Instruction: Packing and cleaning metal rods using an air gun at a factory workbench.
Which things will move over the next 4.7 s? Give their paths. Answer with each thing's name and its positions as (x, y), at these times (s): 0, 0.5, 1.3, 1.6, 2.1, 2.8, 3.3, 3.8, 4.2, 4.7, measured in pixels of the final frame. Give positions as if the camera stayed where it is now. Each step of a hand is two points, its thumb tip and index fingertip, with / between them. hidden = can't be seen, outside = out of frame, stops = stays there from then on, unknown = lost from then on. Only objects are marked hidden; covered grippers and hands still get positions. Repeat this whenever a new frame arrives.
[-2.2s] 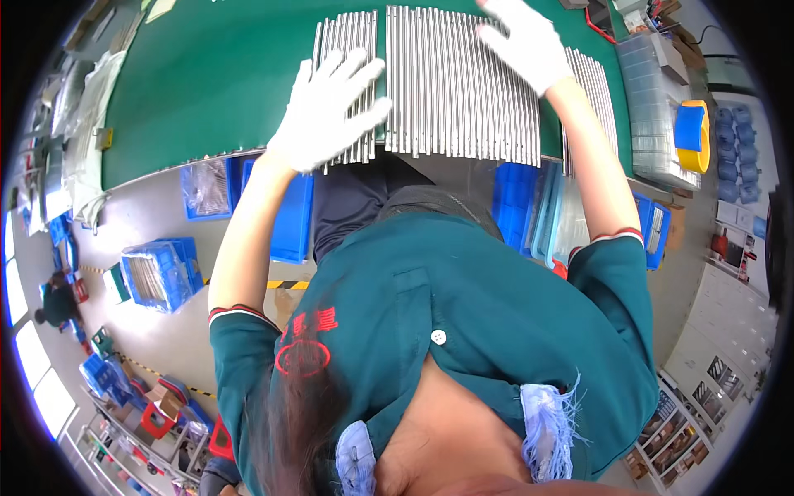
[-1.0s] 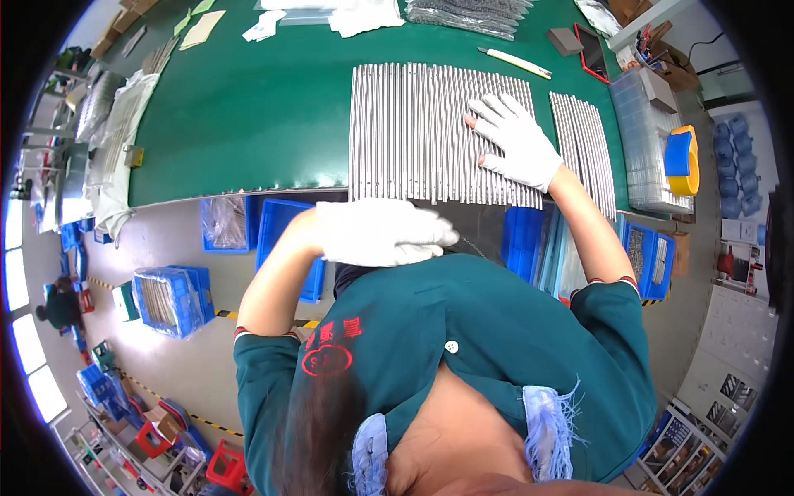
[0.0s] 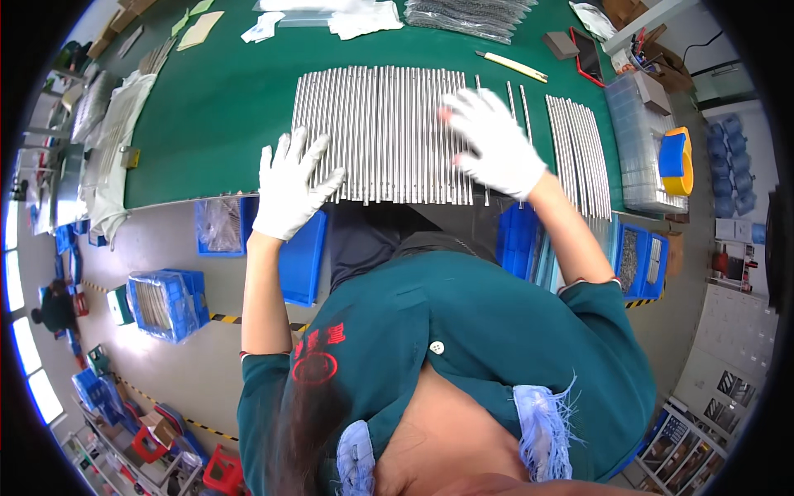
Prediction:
white wiping cloth: (366, 20) (366, 20) (349, 21) (351, 42) (335, 88) (324, 80) (373, 123) (377, 188) (354, 167) (330, 86)
left hand: (339, 175)/(321, 136) (372, 200)/(345, 144) (390, 203)/(361, 143) (388, 200)/(356, 142) (343, 210)/(293, 171) (337, 210)/(289, 171) (331, 210)/(292, 177) (348, 211)/(313, 159) (349, 202)/(301, 149) (344, 207)/(286, 164)
right hand: (452, 158)/(444, 112) (402, 200)/(381, 155) (368, 26)/(372, 28) (355, 25)/(365, 16) (320, 103)/(313, 73) (302, 98)/(302, 74) (361, 154)/(346, 117) (382, 219)/(348, 186) (362, 208)/(329, 183) (312, 112)/(304, 83)

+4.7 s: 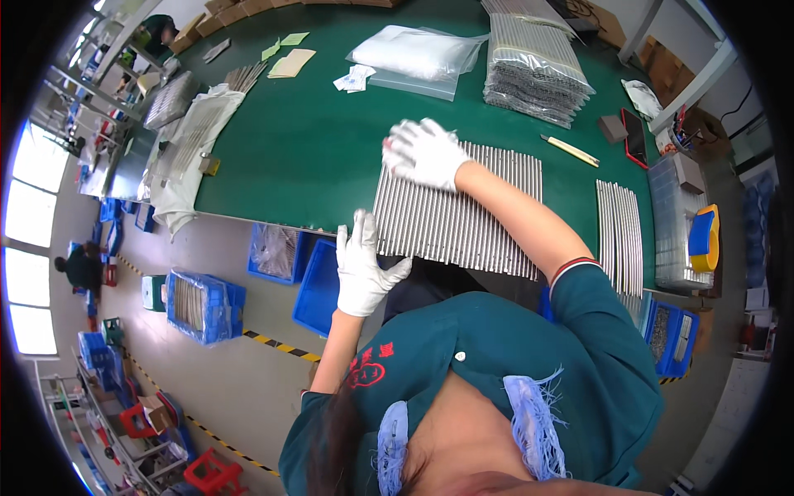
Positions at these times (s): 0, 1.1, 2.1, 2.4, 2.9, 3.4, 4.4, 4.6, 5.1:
large row of silver metal rods: (459, 207) (457, 201) (414, 200) (415, 194) (417, 196) stops
white wiping cloth: (418, 154) (482, 210) (384, 153) (466, 104) (491, 164) (463, 171) (454, 102) (499, 124) (478, 162)
left hand: (409, 261)/(366, 213) (440, 206)/(433, 172) (293, 158)/(318, 144) (295, 155)/(321, 143) (304, 151)/(326, 142) (296, 153)/(323, 145) (481, 273)/(485, 225) (502, 270)/(505, 229) (490, 291)/(497, 260)
right hand: (393, 170)/(388, 142) (470, 248)/(454, 205) (362, 174)/(355, 145) (467, 94)/(458, 87) (501, 167)/(490, 151) (440, 195)/(433, 165) (452, 95)/(438, 88) (503, 119)/(487, 102) (452, 180)/(445, 151)

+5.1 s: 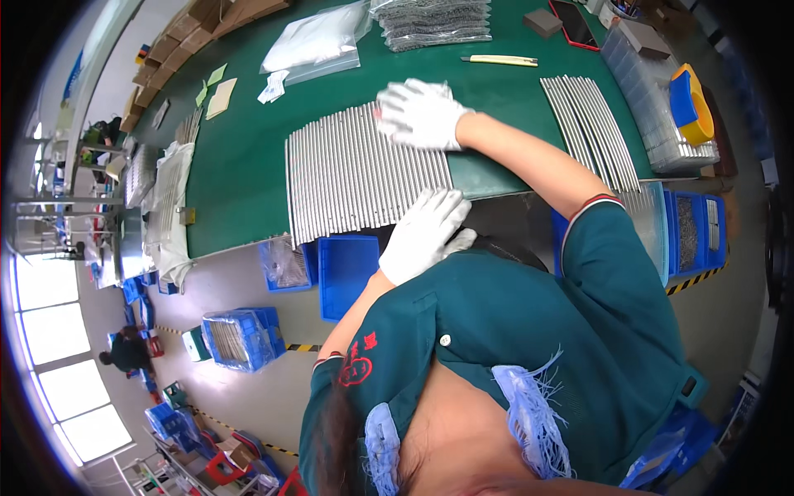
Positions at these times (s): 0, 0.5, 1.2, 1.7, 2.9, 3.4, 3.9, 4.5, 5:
large row of silver metal rods: (367, 169) (367, 162) (380, 163) (410, 158) (402, 159) (401, 159) (401, 153) (397, 156) (394, 160)
white wiping cloth: (416, 110) (387, 157) (435, 115) (424, 97) (346, 180) (334, 150) (458, 96) (408, 140) (396, 191)
left hand: (468, 235)/(463, 201) (353, 209)/(322, 183) (436, 223)/(419, 175) (340, 173)/(316, 149) (359, 239)/(316, 215) (359, 232)/(321, 210) (364, 228)/(328, 208) (347, 222)/(324, 205) (311, 174)/(312, 168)
right hand: (395, 139)/(379, 114) (371, 189)/(357, 164) (419, 148)/(402, 119) (400, 125)/(388, 103) (343, 214)/(318, 191) (318, 183)/(308, 158) (438, 109)/(436, 78) (394, 174)/(376, 141) (386, 232)/(361, 202)

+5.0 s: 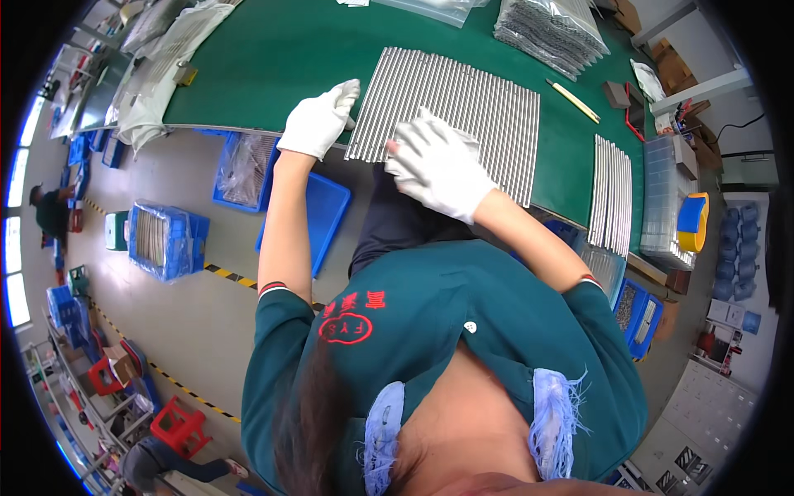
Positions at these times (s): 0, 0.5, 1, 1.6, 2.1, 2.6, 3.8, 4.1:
large row of silver metal rods: (447, 122) (445, 117) (453, 120) (440, 114) (452, 120) (438, 116) (422, 116) (426, 115)
white wiping cloth: (434, 149) (513, 183) (401, 134) (511, 169) (390, 139) (440, 147) (416, 38) (498, 68)
left hand: (358, 89)/(353, 86) (342, 98)/(343, 87) (357, 95)/(355, 85) (350, 121)/(349, 99) (359, 100)/(357, 96) (370, 100)/(364, 91) (343, 99)/(325, 76) (368, 109)/(351, 82)
right hand: (401, 183)/(394, 142) (497, 209)/(494, 173) (373, 169)/(351, 138) (491, 211)/(481, 171) (359, 170)/(337, 144) (447, 166)/(430, 138) (400, 38)/(399, 29) (500, 84)/(489, 59)

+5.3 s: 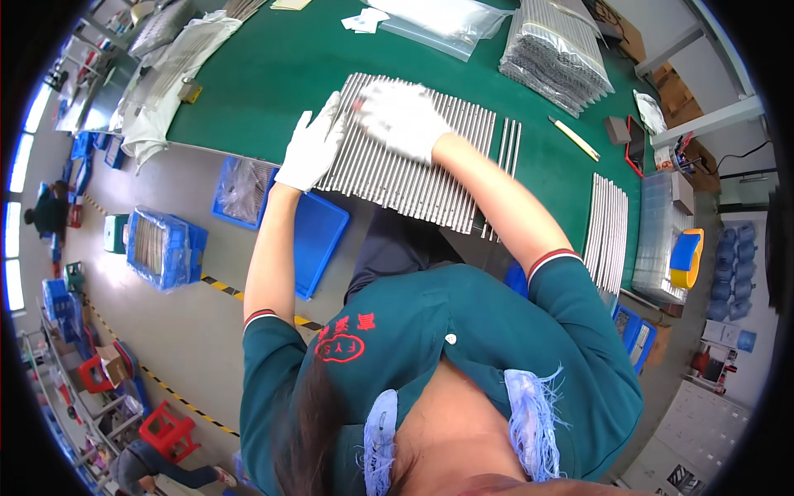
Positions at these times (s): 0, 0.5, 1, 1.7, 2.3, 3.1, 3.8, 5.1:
large row of silver metal rods: (412, 151) (417, 150) (415, 150) (413, 151) (405, 151) (455, 166) (457, 165) (458, 160)
white wiping cloth: (392, 109) (567, 137) (478, 174) (458, 113) (445, 121) (525, 154) (478, 125) (526, 145)
left hand: (341, 131)/(340, 103) (372, 143)/(363, 112) (462, 259)/(477, 226) (386, 163)/(383, 128) (402, 185)/(388, 140) (360, 141)/(331, 110) (386, 206)/(379, 143) unknown
right hand: (364, 125)/(366, 114) (600, 125)/(581, 104) (459, 204)/(448, 171) (423, 123)/(425, 94) (413, 138)/(412, 105) (510, 167)/(524, 132) (460, 141)/(465, 106) (508, 149)/(525, 125)

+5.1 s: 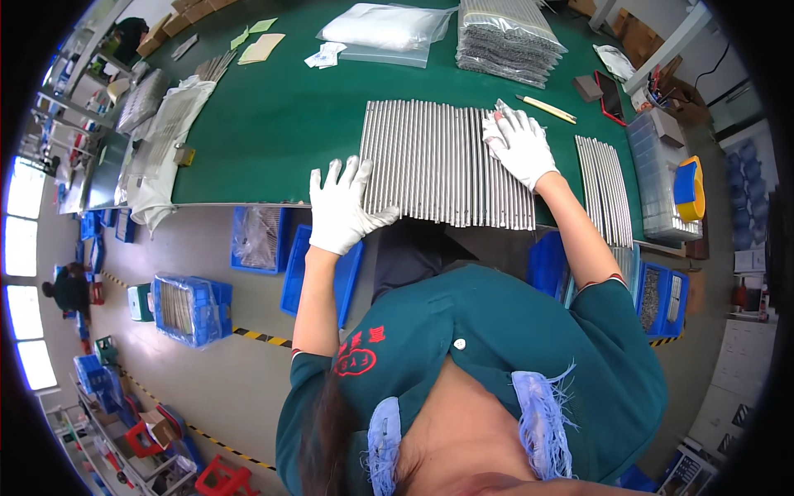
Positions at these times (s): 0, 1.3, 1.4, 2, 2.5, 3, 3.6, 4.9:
large row of silver metal rods: (447, 162) (448, 163) (444, 162) (445, 166) (442, 159) (445, 163) (409, 163) (418, 162)
white wiping cloth: (506, 130) (391, 194) (429, 197) (400, 201) (472, 206) (499, 176) (406, 178) (467, 177)
right hand: (490, 139)/(500, 111) (378, 216)/(364, 198) (417, 221)/(407, 204) (382, 226)/(369, 208) (465, 233)/(453, 211) (505, 195)/(491, 160) (415, 209)/(392, 176) (474, 214)/(453, 181)

